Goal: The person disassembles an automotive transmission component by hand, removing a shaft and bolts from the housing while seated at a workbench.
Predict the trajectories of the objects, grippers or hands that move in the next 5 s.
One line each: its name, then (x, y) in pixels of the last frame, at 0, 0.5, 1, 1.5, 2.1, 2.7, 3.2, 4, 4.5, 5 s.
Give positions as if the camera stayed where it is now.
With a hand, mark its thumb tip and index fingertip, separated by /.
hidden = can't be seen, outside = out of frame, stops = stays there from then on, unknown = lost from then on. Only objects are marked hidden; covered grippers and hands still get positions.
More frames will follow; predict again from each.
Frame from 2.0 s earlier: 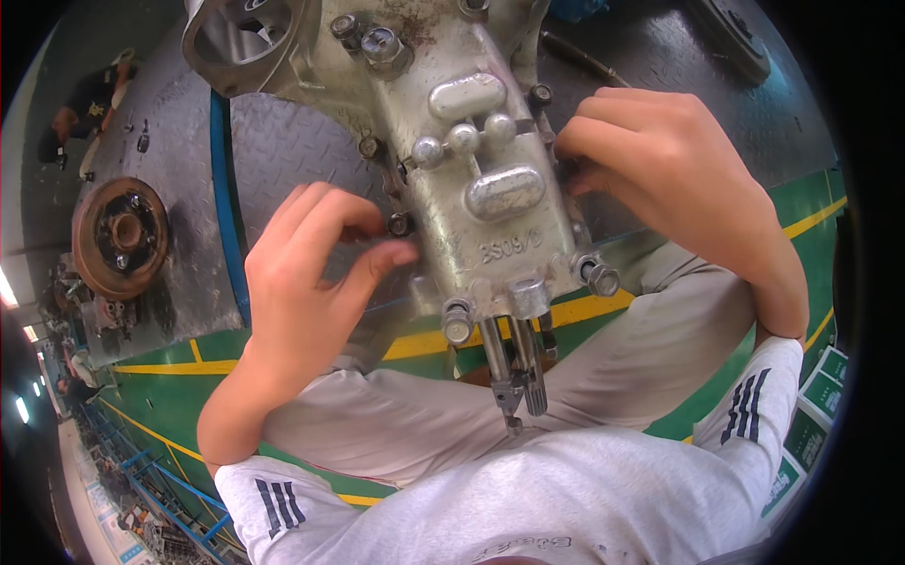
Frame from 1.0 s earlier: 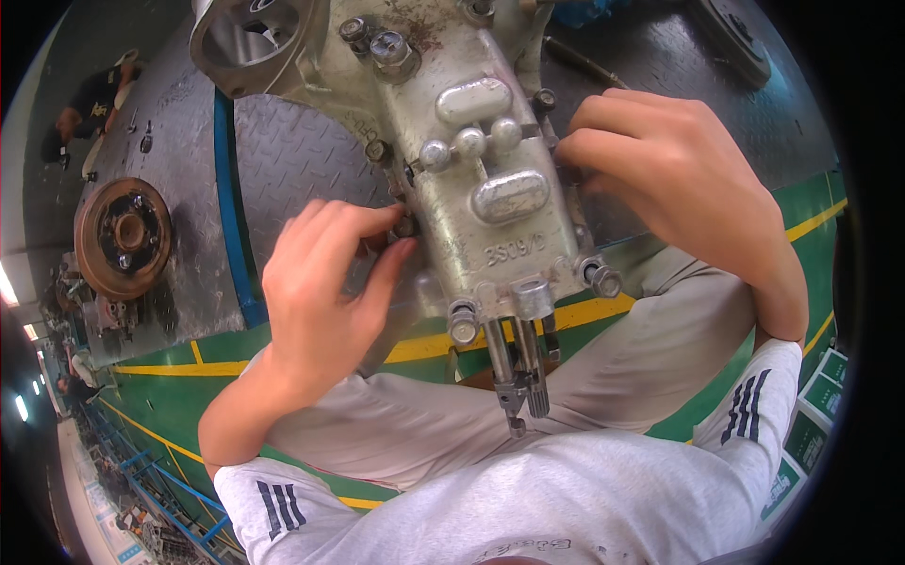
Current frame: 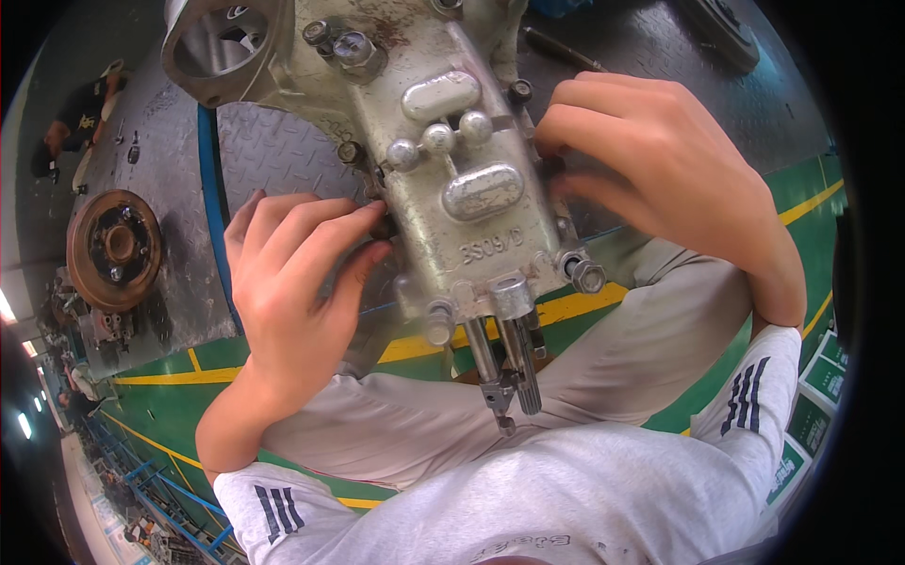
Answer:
short dark hex bolt: (383, 226) (382, 228) (379, 226) (381, 227) (381, 225) (381, 227) (379, 226) (414, 217) (435, 204) (447, 217)
short dark hex bolt: (552, 165) (550, 166) (548, 166) (551, 167) (553, 165) (551, 168) (553, 165) (593, 157) hidden hidden
left hand: (377, 250)/(364, 218) (370, 246)/(364, 218) (375, 250)/(369, 220) (369, 246)/(368, 211) (371, 239)/(365, 198) (373, 250)/(361, 222) (375, 242)/(372, 210) (396, 233)/(393, 204) (410, 226)/(411, 178) (433, 249)/(429, 182)
right hand: (588, 178)/(565, 142) (583, 184)/(572, 143) (589, 179)/(569, 148) (594, 173)/(574, 140) (596, 178)/(574, 132) (596, 174)/(572, 141) (595, 187)/(564, 147) (677, 158)/(671, 147) (691, 134)/(689, 126) (699, 143)/(699, 137)

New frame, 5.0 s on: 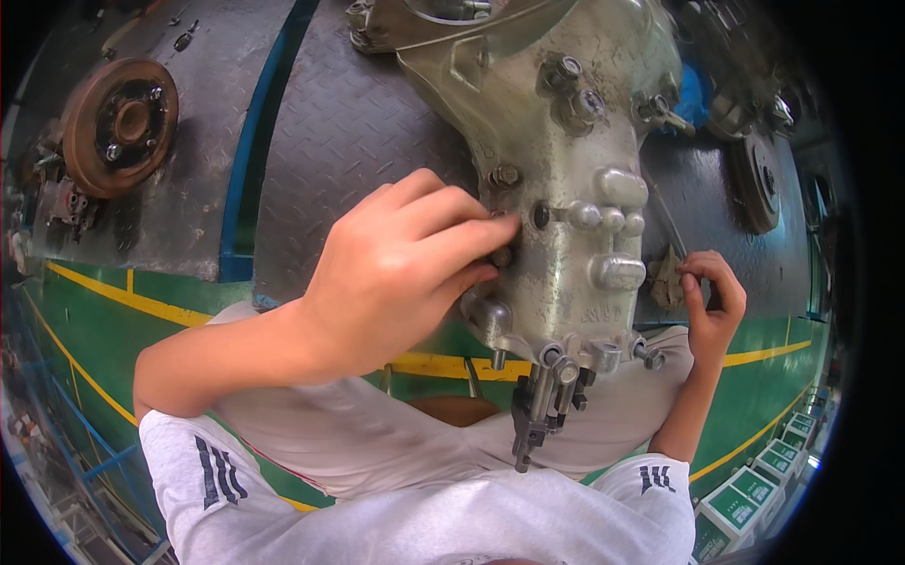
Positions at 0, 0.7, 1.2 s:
left hand: (469, 275)/(506, 223) (507, 285)/(518, 254) (527, 262)/(520, 238)
right hand: (687, 274)/(690, 270) (692, 271)/(692, 268) (682, 256)/(680, 248)

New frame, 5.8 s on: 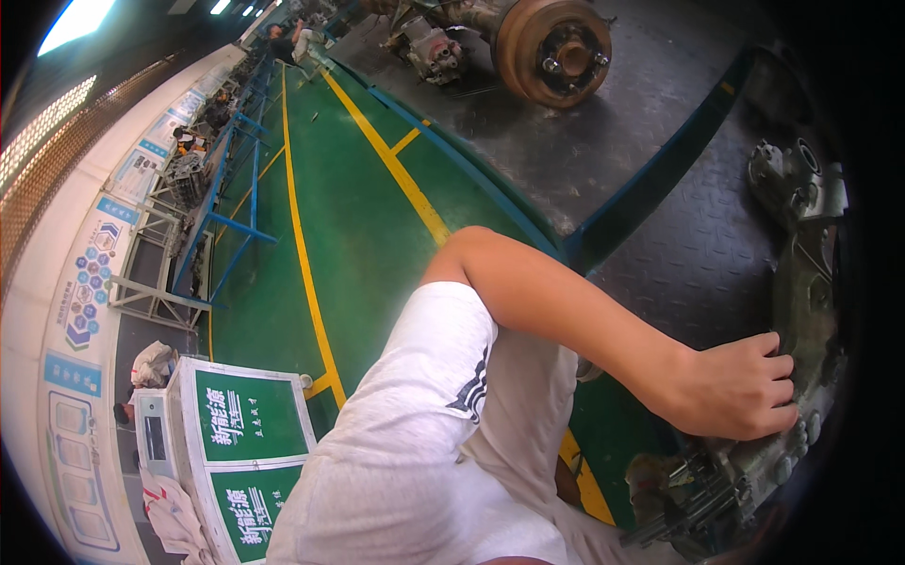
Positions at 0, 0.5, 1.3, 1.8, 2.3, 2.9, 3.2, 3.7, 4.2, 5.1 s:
silver transmission housing: (803, 360) (803, 360) (803, 360) (803, 360) (803, 360) (803, 360) (803, 360) (803, 360) (793, 385) (793, 397)
left hand: (757, 422)/(772, 407) (749, 419)/(776, 403) (729, 410)/(785, 392) (726, 393)/(786, 394) (724, 396)/(774, 393) (732, 387)/(786, 384) (725, 391)/(763, 391) (799, 307)/(828, 264) unknown

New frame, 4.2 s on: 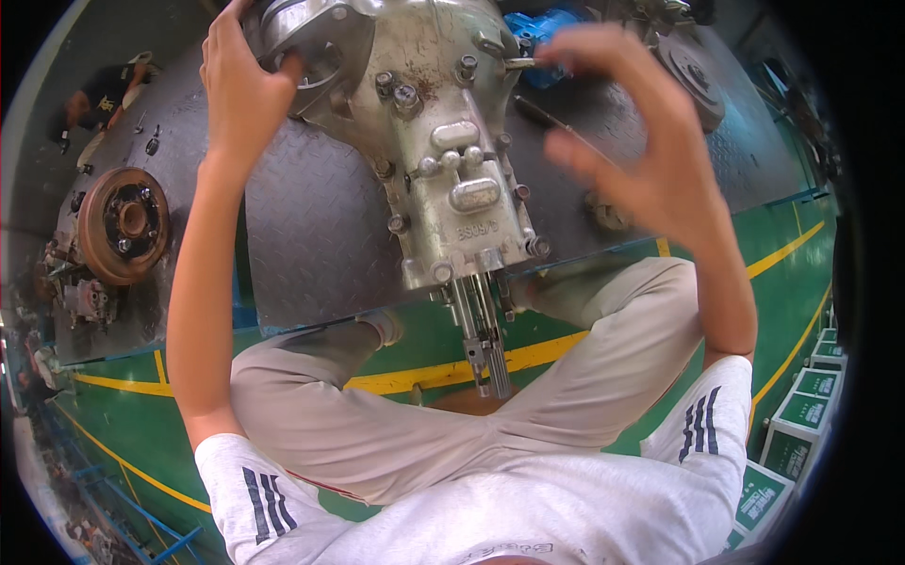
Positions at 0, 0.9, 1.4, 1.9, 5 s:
silver transmission housing: (445, 148) (454, 153) (467, 143) (470, 145) (411, 103)
left hand: (290, 43)/outside (298, 42)/outside (301, 24)/outside (301, 24)/outside (264, 3)/outside
right hand: (558, 146)/(555, 59) (522, 260)/(541, 232) (532, 251)/(557, 225) (538, 250)/(562, 226) (519, 209)/(538, 191)

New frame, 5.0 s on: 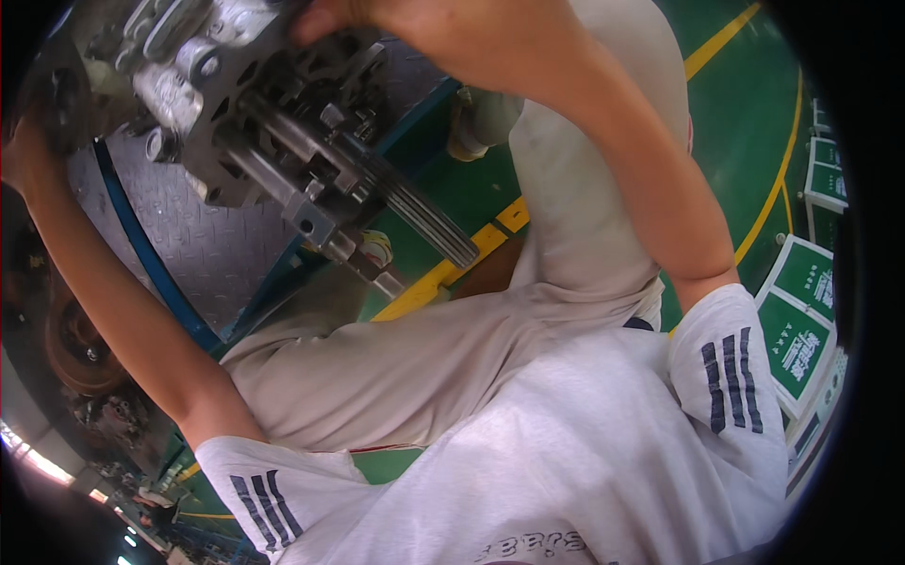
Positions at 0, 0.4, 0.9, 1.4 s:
silver transmission housing: (163, 35) (150, 41) (161, 69) (175, 63)
long silver hex bolt: outside outside (271, 0) outside
right hand: (310, 14)/outside (308, 16)/outside (296, 51)/outside (298, 32)/outside

